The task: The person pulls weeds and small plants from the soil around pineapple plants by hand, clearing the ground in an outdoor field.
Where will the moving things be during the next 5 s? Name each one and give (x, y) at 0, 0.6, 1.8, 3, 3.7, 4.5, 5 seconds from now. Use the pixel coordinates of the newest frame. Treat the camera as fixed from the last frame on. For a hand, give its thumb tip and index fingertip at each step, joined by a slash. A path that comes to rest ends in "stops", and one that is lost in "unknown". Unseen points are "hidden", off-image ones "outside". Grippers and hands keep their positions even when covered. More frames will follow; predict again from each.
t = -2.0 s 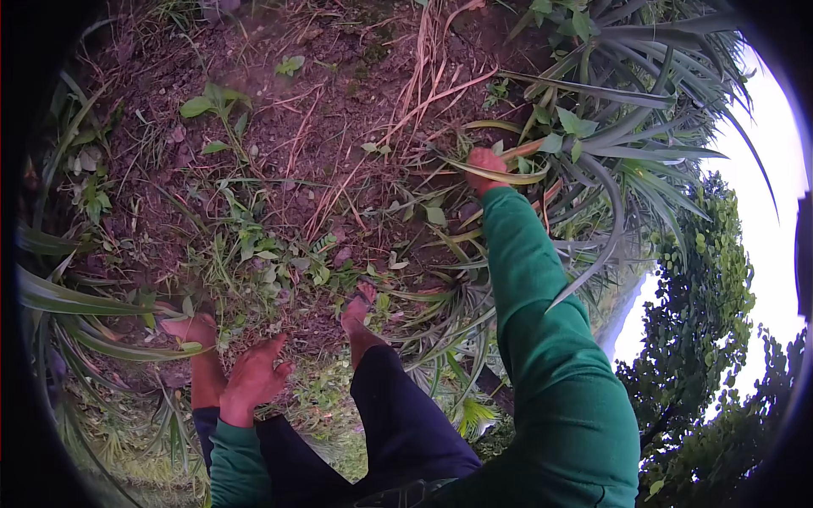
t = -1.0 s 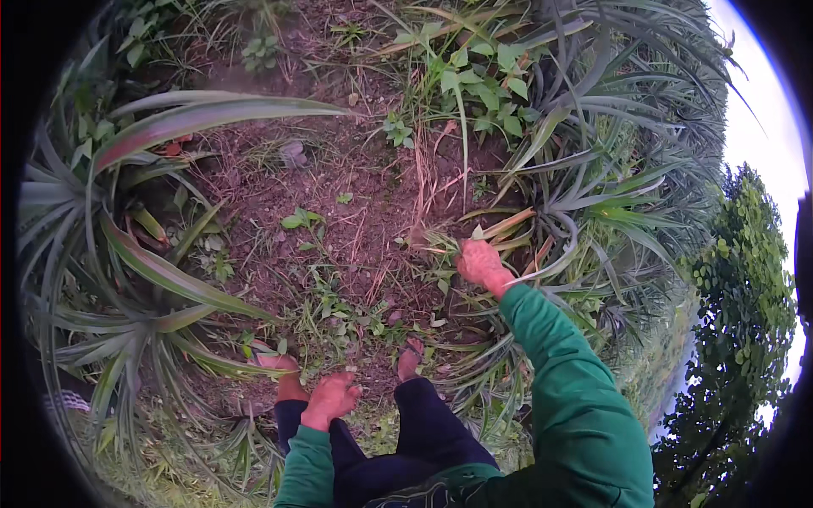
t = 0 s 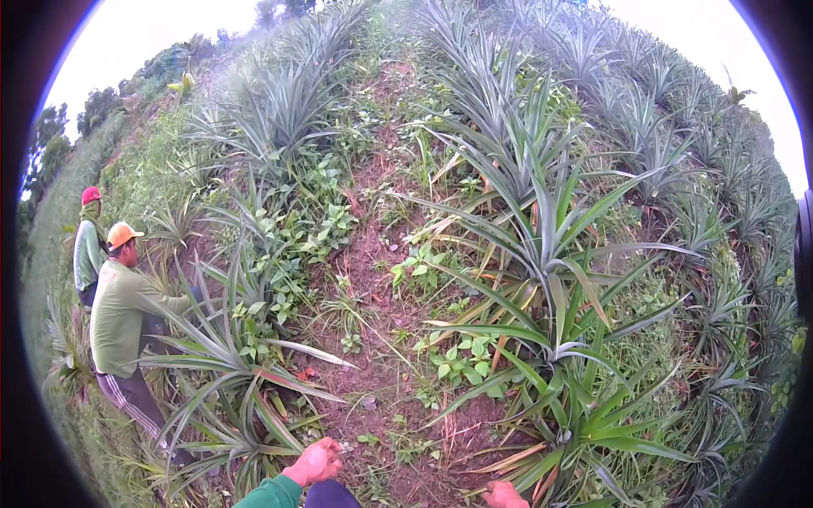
bushy broadleaf weed clump: (467, 359) (467, 359) (467, 359) (467, 359) (462, 392) (479, 409) (435, 414)
left hand: (336, 453)/(340, 452) (406, 464)/(406, 462) (406, 453)/(418, 449) (394, 456)/(410, 452) (400, 452)/(415, 443) (395, 447)/(417, 441) (401, 445)/(409, 441)
right hand: (478, 494)/(482, 486) (462, 478)/(464, 475) (451, 386)/(456, 384) (433, 397)/(432, 400) (458, 407)/(470, 409) (494, 405)/(495, 400) (452, 451)/(460, 447)

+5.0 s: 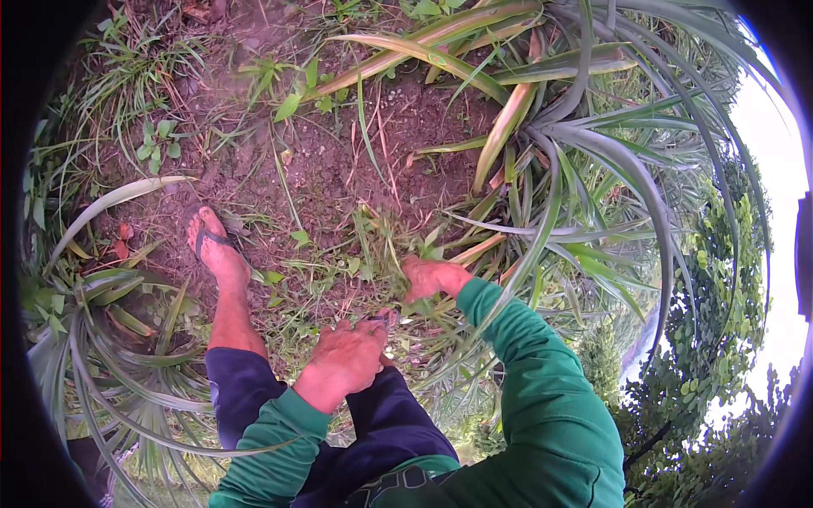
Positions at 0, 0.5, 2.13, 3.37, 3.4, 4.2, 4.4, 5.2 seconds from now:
bushy broadleaf weed clump: (387, 251) (378, 276) stops
light green leafy sprig: (299, 91) (299, 91) (299, 91) (299, 91) (299, 91) (344, 105) (375, 197) (375, 197)
left hand: (379, 363)/(376, 336) (363, 370)/(372, 339) (399, 359)/(398, 328) (341, 354)/(345, 316) (342, 355)/(346, 316) (339, 341)/(345, 314) (335, 306)/(331, 275) (276, 102)/(255, 113)
right hand: (408, 279)/(410, 261) (449, 195)/(460, 191) (477, 111)/(488, 98) (502, 70)/(507, 65) (502, 71)/(507, 66) (496, 87)/(499, 75) (403, 120)/(404, 98) (386, 270)/(386, 257)

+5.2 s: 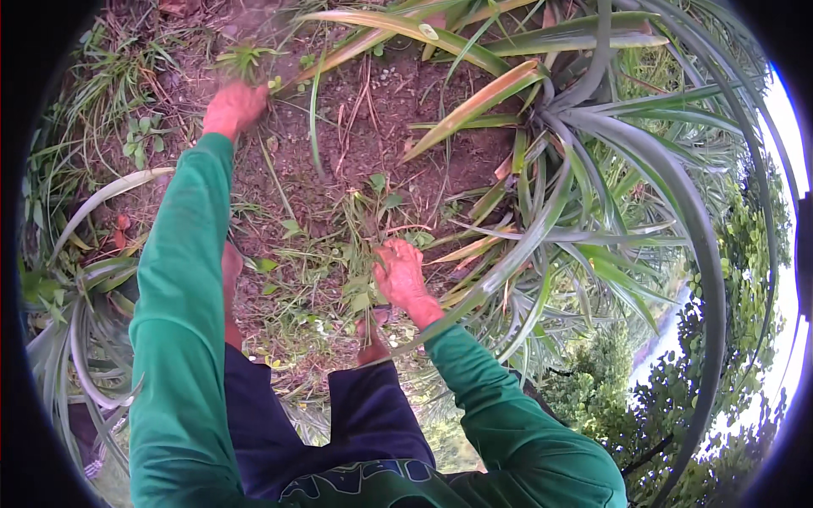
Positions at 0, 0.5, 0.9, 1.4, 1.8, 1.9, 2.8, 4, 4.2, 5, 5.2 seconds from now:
yellow-green leafy weed: hidden hidden hidden (37, 295) (37, 295) (37, 295) (37, 295) (37, 295) (37, 295) (94, 307) (123, 261)
left hand: (265, 87)/(246, 99) (268, 134)/(270, 139) (349, 344)/(336, 304) (336, 377)/(320, 351) unknown
right hand: (379, 264)/(381, 250) (450, 254)/(457, 243) (438, 224)/(439, 209) (439, 218)/(442, 212) (338, 424)/(308, 396) (268, 501)/(220, 469) (159, 301)/(163, 262) (151, 270)/(157, 227) (152, 271)/(157, 226) (148, 261)/(156, 223) (155, 252)/(162, 213)

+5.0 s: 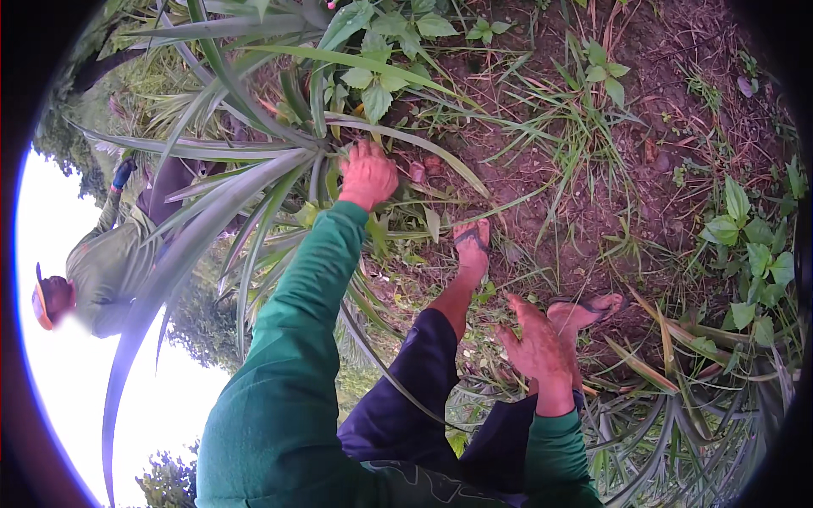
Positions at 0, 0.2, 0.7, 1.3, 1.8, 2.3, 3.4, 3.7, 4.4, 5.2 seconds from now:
yellow-green leafy weed: (349, 203) (399, 183) hidden hidden hidden hidden hidden hidden hidden hidden
left hand: (395, 161)/(378, 147) (387, 146)/(371, 134) (378, 139)/(374, 141) (399, 138)/(396, 123) (402, 145)/(396, 138) (425, 173)/(422, 169) (456, 126)/(449, 110) (478, 139)/(480, 130) (440, 110)/(438, 105) (422, 84)/(424, 75)
right hand: (502, 328)/(515, 296) (510, 328)/(524, 297) (520, 327)/(533, 298) (506, 320)/(517, 292) (511, 321)/(523, 294) (517, 319)/(528, 293) (511, 316)/(524, 286) (516, 316)/(531, 287) unknown

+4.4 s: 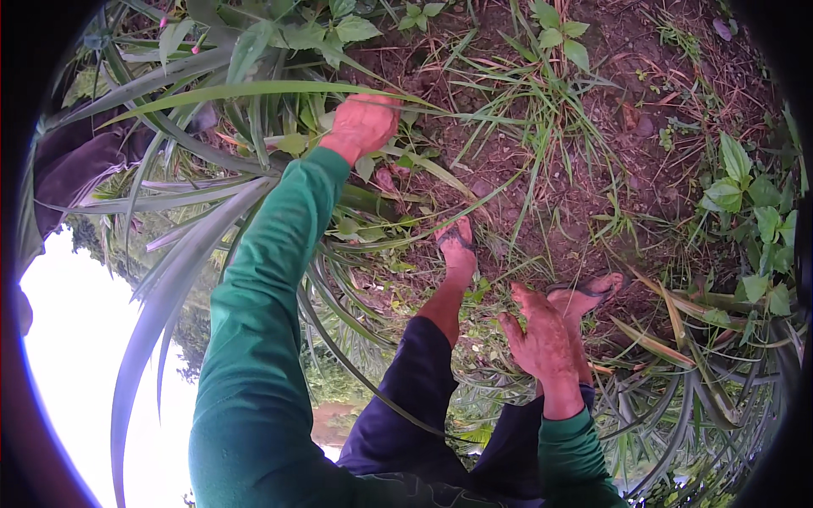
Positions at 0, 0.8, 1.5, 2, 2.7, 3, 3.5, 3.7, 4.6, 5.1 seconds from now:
long-bladed grass tuft: (540, 91) (540, 91) (540, 91) (540, 91) (540, 91) (540, 91) (540, 91) (540, 91) (555, 80) (530, 158)
tall broadleaf weed: (320, 38) (320, 38) (320, 38) (298, 13) (366, 194) (364, 191) (364, 191) (364, 191) hidden hidden
broadleaf seedling: (560, 34) (560, 34) (560, 34) (560, 34) (560, 34) (560, 34) (560, 34) (560, 34) (596, 92) (550, 74)
left hand: (387, 111)/(384, 107) (365, 87)/(366, 77) (363, 21)/outside (343, 24)/(339, 21) (365, 132)/(371, 111) (348, 52)/(341, 46) (422, 27)/(425, 14) outside (454, 116)/(447, 73) (474, 54)/(462, 56)

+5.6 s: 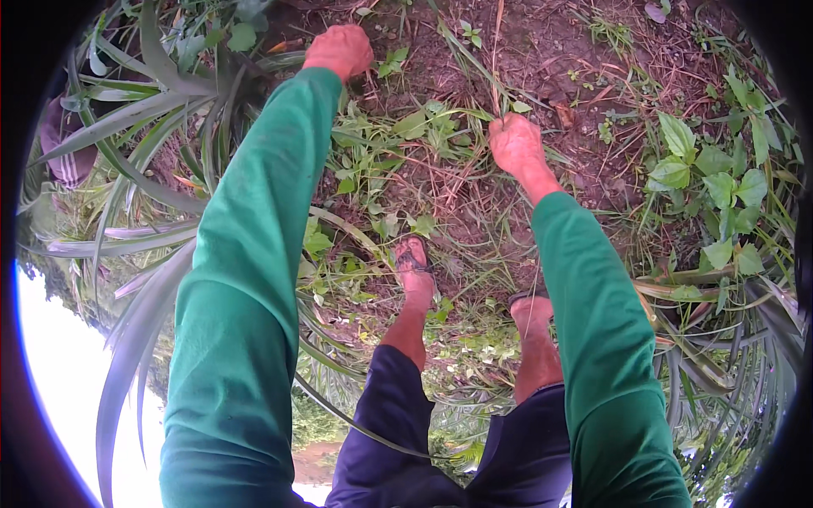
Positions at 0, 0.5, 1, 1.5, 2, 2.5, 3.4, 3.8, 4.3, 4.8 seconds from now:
leafy weed with long grass blade: (489, 114) (496, 125) (460, 156) (476, 95) (444, 155) (460, 233) (441, 229) (441, 229) (441, 229) hidden
tiny green seedling: (391, 62) (391, 62) (391, 62) (391, 62) (391, 62) (391, 62) (391, 62) (383, 64) (404, 45) (411, 142)
small grass clump: (565, 210) (565, 210) (565, 210) (565, 210) (565, 210) (565, 210) (565, 210) (550, 234) (526, 245) (486, 264)
left hand: (361, 48)/(352, 43) (356, 138)/(357, 112) (405, 83)/(396, 71) (365, 54)/(354, 51) (369, 55)/(359, 54) (416, 202)/(402, 201) (384, 63)/(375, 42) (374, 62)/(352, 61) (394, 63)/(375, 65) (420, 159)/(398, 167)
right hand: (494, 121)/(502, 126) (506, 159)/(503, 107) (476, 158)/(482, 149) (499, 96)/(492, 84) (468, 161)/(489, 145) (483, 232)/(470, 200) (539, 213)/(574, 200) (548, 239)/(553, 247) (526, 234)/(535, 238) (477, 299)/(485, 297)

